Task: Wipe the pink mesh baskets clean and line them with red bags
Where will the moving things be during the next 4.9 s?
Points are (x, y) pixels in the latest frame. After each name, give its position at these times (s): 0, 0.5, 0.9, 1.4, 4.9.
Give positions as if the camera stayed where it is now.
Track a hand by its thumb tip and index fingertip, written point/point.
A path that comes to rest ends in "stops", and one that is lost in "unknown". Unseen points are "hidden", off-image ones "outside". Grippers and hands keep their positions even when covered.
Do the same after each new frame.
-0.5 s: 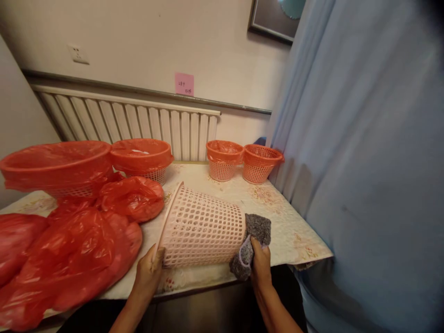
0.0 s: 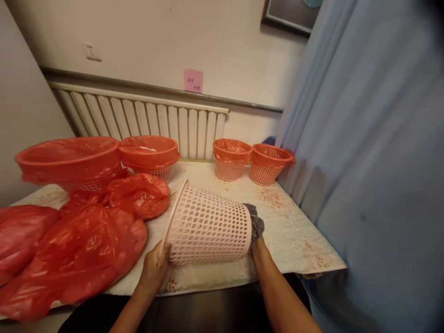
pink mesh basket: (207, 225) (207, 227) (204, 230) (197, 238) (186, 286)
grey cleaning cloth: (255, 261) (248, 265) (261, 227) (258, 248) (278, 257)
left hand: (170, 242)/(176, 245) (170, 243)/(176, 245) (170, 250)/(176, 248) (178, 258)/(179, 260) outside

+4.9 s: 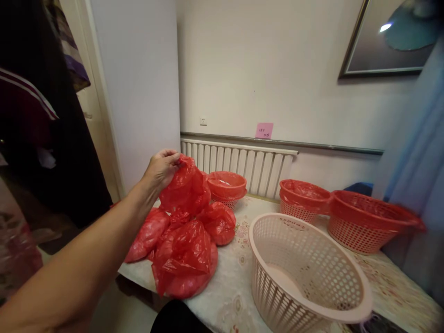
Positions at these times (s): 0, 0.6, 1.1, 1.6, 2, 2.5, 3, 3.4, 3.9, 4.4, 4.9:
red plastic bag: (186, 190) (245, 211) (301, 249) (307, 248) (300, 240) (301, 253) (324, 256) (308, 257) (317, 222) (286, 248) (298, 256)
left hand: (181, 156)/(177, 154) (204, 147)/(201, 142) (260, 190)/(259, 182) (272, 262)/(254, 229) (227, 219)/(223, 213) (216, 236)/(224, 224) (276, 230)/(281, 217) (257, 219)/(255, 224) (228, 192)/(228, 193) (239, 224)/(242, 222) (283, 229)/(285, 223)

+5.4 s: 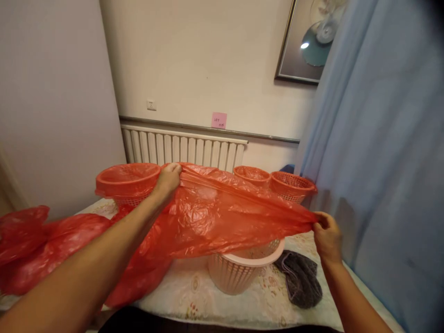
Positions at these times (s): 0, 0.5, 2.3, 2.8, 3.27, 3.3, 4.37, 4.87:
red plastic bag: (222, 213) (230, 223) (180, 232) (202, 231) (224, 222) (226, 222) (227, 239) (241, 218)
left hand: (182, 168)/(182, 174) (176, 209)/(171, 219) (145, 179)/(147, 180) (213, 173)/(211, 176) (239, 179)/(236, 191) (236, 178)/(234, 191) (240, 239)/(238, 241) (241, 219)/(239, 217)
right hand: (312, 221)/(315, 214) (313, 223)/(314, 218) (271, 213)/(266, 212) (248, 220)/(244, 205) (260, 218)/(257, 219) (262, 218)/(259, 218) (247, 248)/(248, 242) (268, 232)/(272, 237)

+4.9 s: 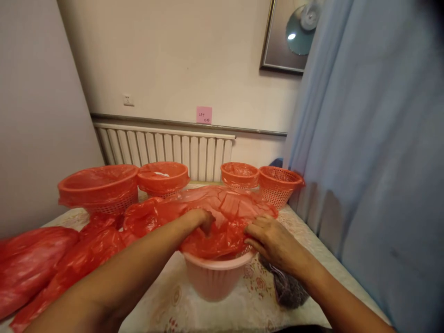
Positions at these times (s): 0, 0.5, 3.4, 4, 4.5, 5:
red plastic bag: (221, 222) (218, 229) (221, 229) (225, 234) (229, 238) (224, 238)
left hand: (224, 222)/(222, 219) (223, 248)/(222, 245) unknown
right hand: (246, 238)/(251, 243) (241, 244)/(246, 250) (252, 216)/(250, 207) (269, 231)/(265, 223) (279, 253)/(277, 250) (269, 281)/(265, 284)

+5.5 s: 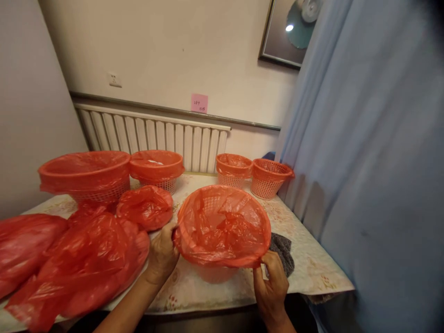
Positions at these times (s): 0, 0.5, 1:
left hand: (175, 233)/(177, 226) (175, 240)/(180, 234) (174, 241)/(180, 236)
right hand: (260, 262)/(256, 260) (255, 259)/(250, 256) (264, 255)/(259, 252)

